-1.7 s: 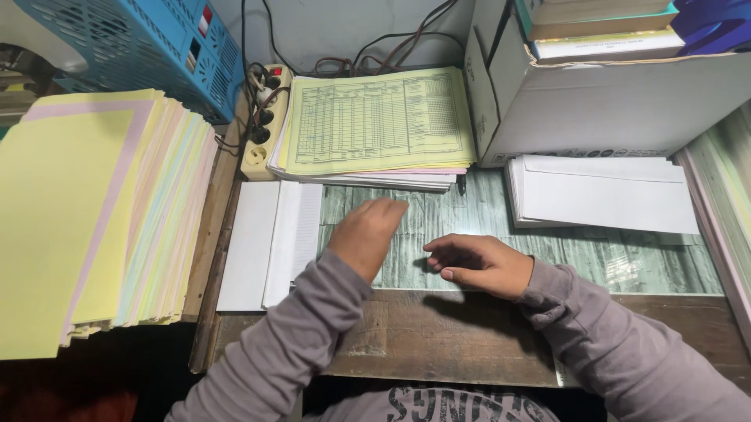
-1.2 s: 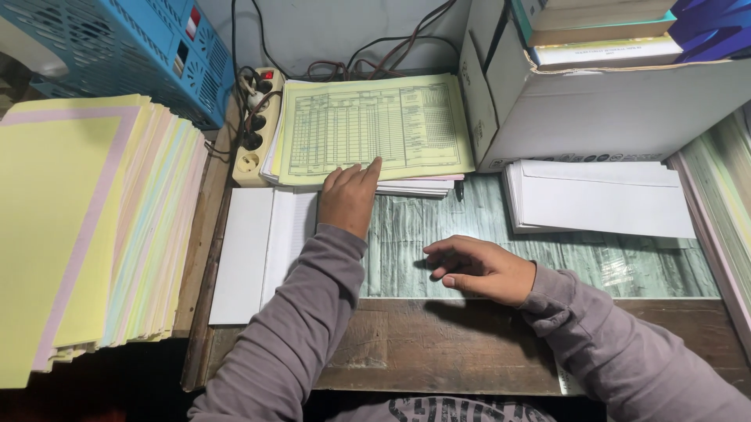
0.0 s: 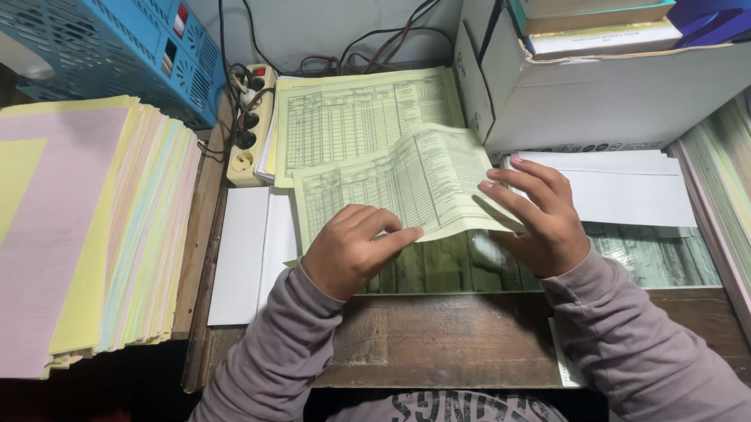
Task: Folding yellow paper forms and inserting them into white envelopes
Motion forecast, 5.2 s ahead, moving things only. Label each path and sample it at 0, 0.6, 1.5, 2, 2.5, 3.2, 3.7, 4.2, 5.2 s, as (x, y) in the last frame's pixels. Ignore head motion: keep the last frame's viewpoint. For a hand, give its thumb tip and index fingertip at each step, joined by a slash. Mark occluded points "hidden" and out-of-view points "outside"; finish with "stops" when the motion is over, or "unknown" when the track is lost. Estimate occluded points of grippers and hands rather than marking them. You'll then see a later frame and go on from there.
yellow printed form: (401, 188) (443, 218) (420, 261) (415, 263) (413, 265) (408, 265) (404, 267) (400, 264) (413, 250)
left hand: (408, 238)/(413, 232) (302, 203)/(273, 158) (409, 303)/(422, 244) (416, 308)/(412, 242) (409, 313)/(410, 232) (439, 310)/(421, 220) (435, 318)/(419, 219) (437, 320)/(417, 217) (387, 223)/(381, 196)
right hand: (480, 222)/(481, 185) (590, 187)/(613, 170) (496, 221)/(510, 173) (449, 261)/(430, 226) (440, 271)/(435, 223) (436, 296)/(442, 227) (447, 320)/(451, 249) (440, 247)/(464, 178) (475, 264)/(459, 244)

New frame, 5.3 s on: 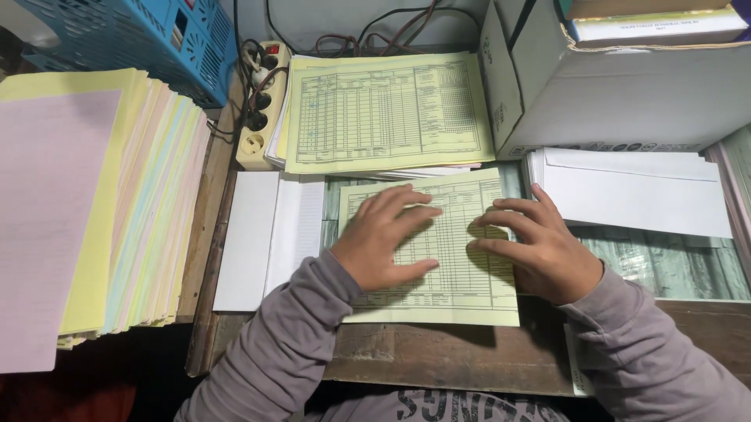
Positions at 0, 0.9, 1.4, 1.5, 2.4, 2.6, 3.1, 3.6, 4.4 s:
yellow printed form: (432, 251) (440, 259) (429, 259) (429, 260) (425, 261) (425, 263) (424, 260) (475, 196) (435, 259)
left hand: (436, 266)/(441, 210) (431, 285)/(429, 223) (439, 294)/(431, 208) (440, 304)/(429, 207) (445, 329)/(431, 216) (451, 327)/(432, 215) (459, 308)/(429, 207) (378, 197)/(350, 146) (411, 228)/(397, 223)
right hand: (489, 262)/(474, 242) (468, 258)/(455, 220) (448, 280)/(443, 224) (448, 274)/(448, 217) (475, 315)/(478, 296) (487, 338)/(487, 324) (472, 259)/(488, 206) (499, 238)/(511, 225) (465, 279)/(462, 237)

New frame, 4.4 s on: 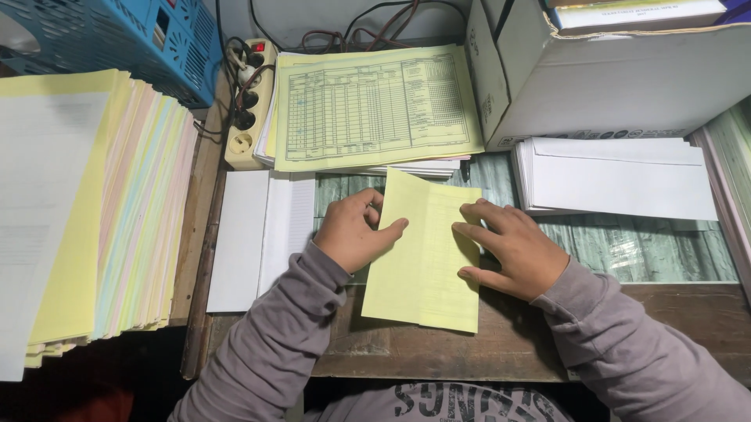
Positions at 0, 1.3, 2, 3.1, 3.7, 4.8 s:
yellow printed form: (426, 252) (447, 256) (444, 250) (443, 319) stops
white envelope: (621, 178) (621, 178) (621, 178) (600, 182) (463, 209) (442, 219)
left hand: (401, 222)/(387, 218) (437, 312)/(430, 204) (438, 252)/(426, 194) (442, 263)/(442, 232) (461, 301)/(456, 222) (436, 242)/(438, 226)
right hand: (457, 271)/(453, 229) (444, 269)/(433, 242) (453, 367)/(416, 349) (639, 188)/(633, 174) (496, 244)/(498, 245) (481, 237)/(475, 199)

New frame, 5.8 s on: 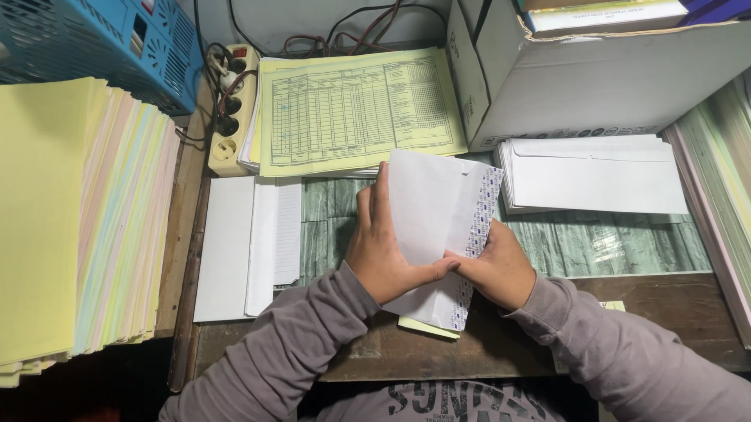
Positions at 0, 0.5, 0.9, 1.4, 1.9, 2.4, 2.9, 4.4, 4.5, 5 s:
yellow printed form: (429, 327) (429, 327) (429, 327) (437, 268) (467, 304) (558, 210) (499, 205) (466, 210) (463, 210) (464, 216)
white envelope: (437, 234) (450, 226) (432, 225) (386, 206) (392, 206) (387, 201) (391, 197) (396, 197) (399, 197) (414, 204)
left hand: (453, 267)/(380, 163) (435, 270)/(400, 170) (395, 243)/(380, 165) (375, 222)/(343, 152) (380, 220)/(344, 153) (389, 215)/(340, 149) (400, 214)/(340, 147) (418, 229)/(343, 148) (421, 232)/(348, 149) (416, 232)/(362, 153)
right hand: (428, 251)/(443, 234) (431, 241)/(441, 238) (437, 237)/(444, 220) (453, 259)/(420, 250) (475, 292)/(447, 268) (594, 221)/(485, 187) (500, 209)/(486, 183) (451, 230)/(449, 172) (450, 231)/(449, 175) (459, 229)/(458, 172)

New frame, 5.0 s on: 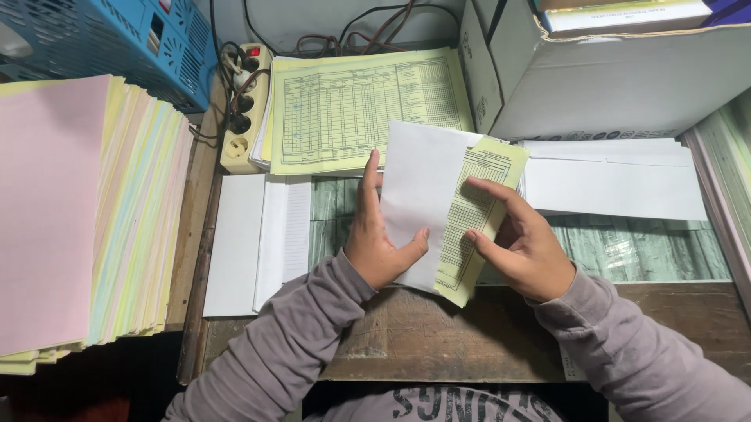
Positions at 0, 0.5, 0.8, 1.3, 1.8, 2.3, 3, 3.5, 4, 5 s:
yellow printed form: (476, 218) (460, 219) (454, 206) hidden hidden hidden hidden hidden hidden hidden
white envelope: (425, 205) (421, 208) (415, 197) (445, 214) (441, 214) (400, 211) (243, 242) (238, 241) (229, 242) (229, 242)
yellow printed form: (370, 110) (370, 110) (370, 110) (370, 110) (370, 110) (370, 110) (370, 110) (370, 110) (370, 110) (380, 145)
left hand: (426, 233)/(374, 153) (411, 216)/(389, 160) (403, 207)/(373, 153) (437, 227)/(405, 159) (424, 218)/(408, 180) (423, 271)/(395, 180) (276, 259)/(236, 231) (280, 250)/(239, 219) (367, 176)/(376, 155) (385, 189)/(391, 184)
right hand: (470, 231)/(470, 174) (461, 236)/(493, 148) (458, 224)/(458, 192) (454, 231)/(446, 202) (513, 197)/(487, 219) (486, 260)/(429, 224) (484, 266)/(429, 240) (462, 275)/(422, 266) (453, 280)/(423, 262) (478, 225)/(480, 192)

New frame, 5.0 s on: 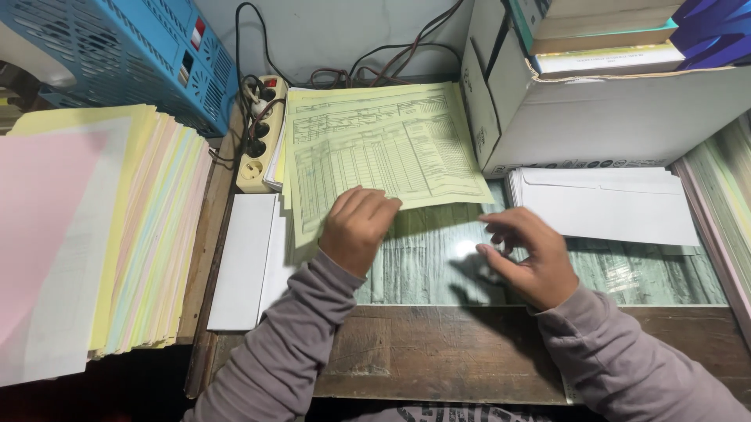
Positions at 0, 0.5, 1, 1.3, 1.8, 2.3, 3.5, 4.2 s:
yellow printed form: (387, 170) (448, 208) (455, 254) (443, 283) (437, 279) (423, 280) stops
left hand: (392, 210)/(397, 206) (359, 247)/(384, 219) (332, 200)/(300, 155) (359, 237)/(343, 187) (416, 325)/(425, 257) (408, 323)/(416, 257) (451, 326)/(431, 233) (449, 320)/(431, 230)
right hand: (479, 246)/(481, 214) (562, 245)/(556, 210) (566, 211)/(586, 176) (514, 254)/(535, 180) (523, 234)/(537, 213) (452, 303)/(436, 248) (458, 329)/(454, 249) (465, 344)/(468, 274)

